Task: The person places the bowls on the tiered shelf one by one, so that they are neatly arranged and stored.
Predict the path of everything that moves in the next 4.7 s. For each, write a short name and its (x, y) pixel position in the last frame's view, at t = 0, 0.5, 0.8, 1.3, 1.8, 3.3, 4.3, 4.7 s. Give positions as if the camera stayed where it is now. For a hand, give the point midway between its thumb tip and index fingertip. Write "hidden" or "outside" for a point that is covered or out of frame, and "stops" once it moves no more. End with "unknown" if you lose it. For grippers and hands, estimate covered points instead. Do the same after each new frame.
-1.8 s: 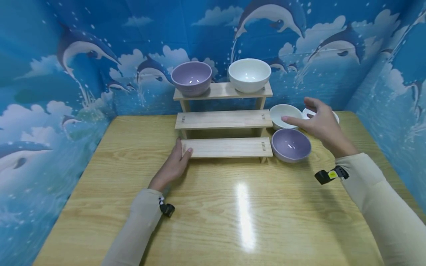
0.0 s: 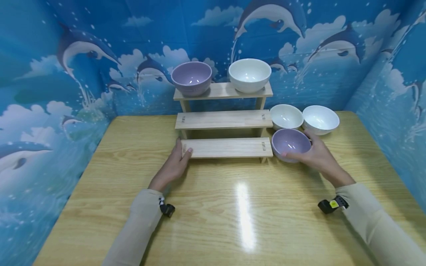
purple ceramic bowl: (291, 145) (291, 144) (290, 145) (291, 145) (292, 144) (299, 138) (275, 135) (261, 134)
right hand: (291, 142) (289, 142) (289, 143) (291, 144) (293, 143) (301, 137) (277, 134) (262, 132)

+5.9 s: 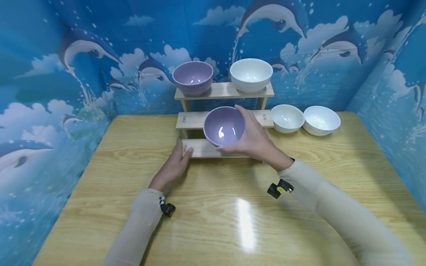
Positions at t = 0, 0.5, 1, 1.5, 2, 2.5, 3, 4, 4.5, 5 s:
purple ceramic bowl: (224, 127) (213, 125) (206, 121) (201, 117) stops
right hand: (226, 126) (216, 124) (209, 119) (203, 115) (198, 114) (198, 113) (198, 113) (203, 113) (216, 119) (238, 124)

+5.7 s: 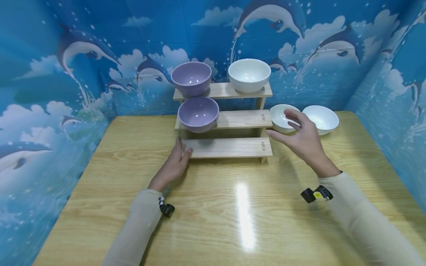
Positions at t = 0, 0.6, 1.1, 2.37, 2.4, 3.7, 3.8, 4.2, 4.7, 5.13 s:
bright white bowl: (321, 120) (321, 120) (321, 120) (320, 119) (320, 119) (323, 120) (325, 120) (331, 119) (337, 117) (335, 115)
right hand: (276, 120) (305, 116) (319, 119) (324, 119) (323, 119) (321, 119) (323, 119) (333, 116) (341, 115) (339, 113)

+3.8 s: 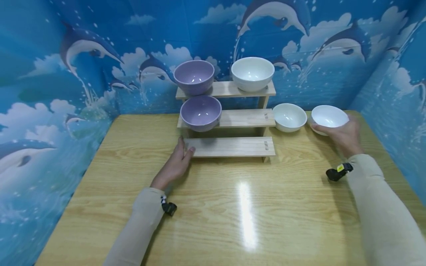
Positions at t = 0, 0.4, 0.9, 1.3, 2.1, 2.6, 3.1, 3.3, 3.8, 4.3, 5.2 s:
bright white bowl: (329, 120) (336, 118) (342, 116) (340, 114) (327, 110) (315, 111) (302, 111) (296, 111) (284, 112) (276, 112) (265, 112)
right hand: (327, 118) (338, 116) (346, 115) (344, 113) (329, 109) (318, 110) (305, 110) (299, 110) (287, 110) (278, 111) (267, 110)

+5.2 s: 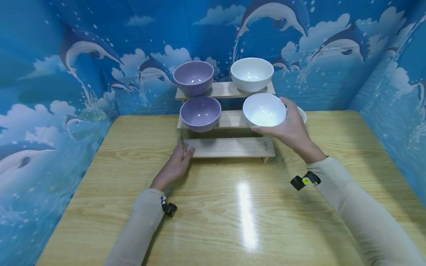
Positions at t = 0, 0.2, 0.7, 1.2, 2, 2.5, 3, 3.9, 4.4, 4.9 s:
right hand: (267, 111) (264, 111) (260, 111) (257, 111) (258, 111) (257, 111) (256, 111) (257, 110) (269, 107) (288, 99)

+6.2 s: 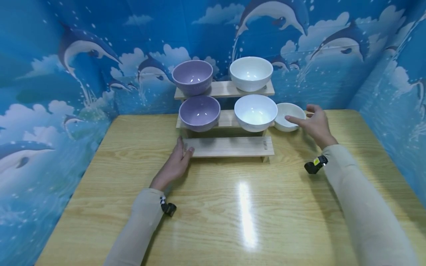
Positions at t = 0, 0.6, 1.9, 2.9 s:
small off-white bowl: (289, 117) (288, 116) (288, 118) (299, 124)
right hand: (298, 109) (292, 111) (289, 116) (300, 122)

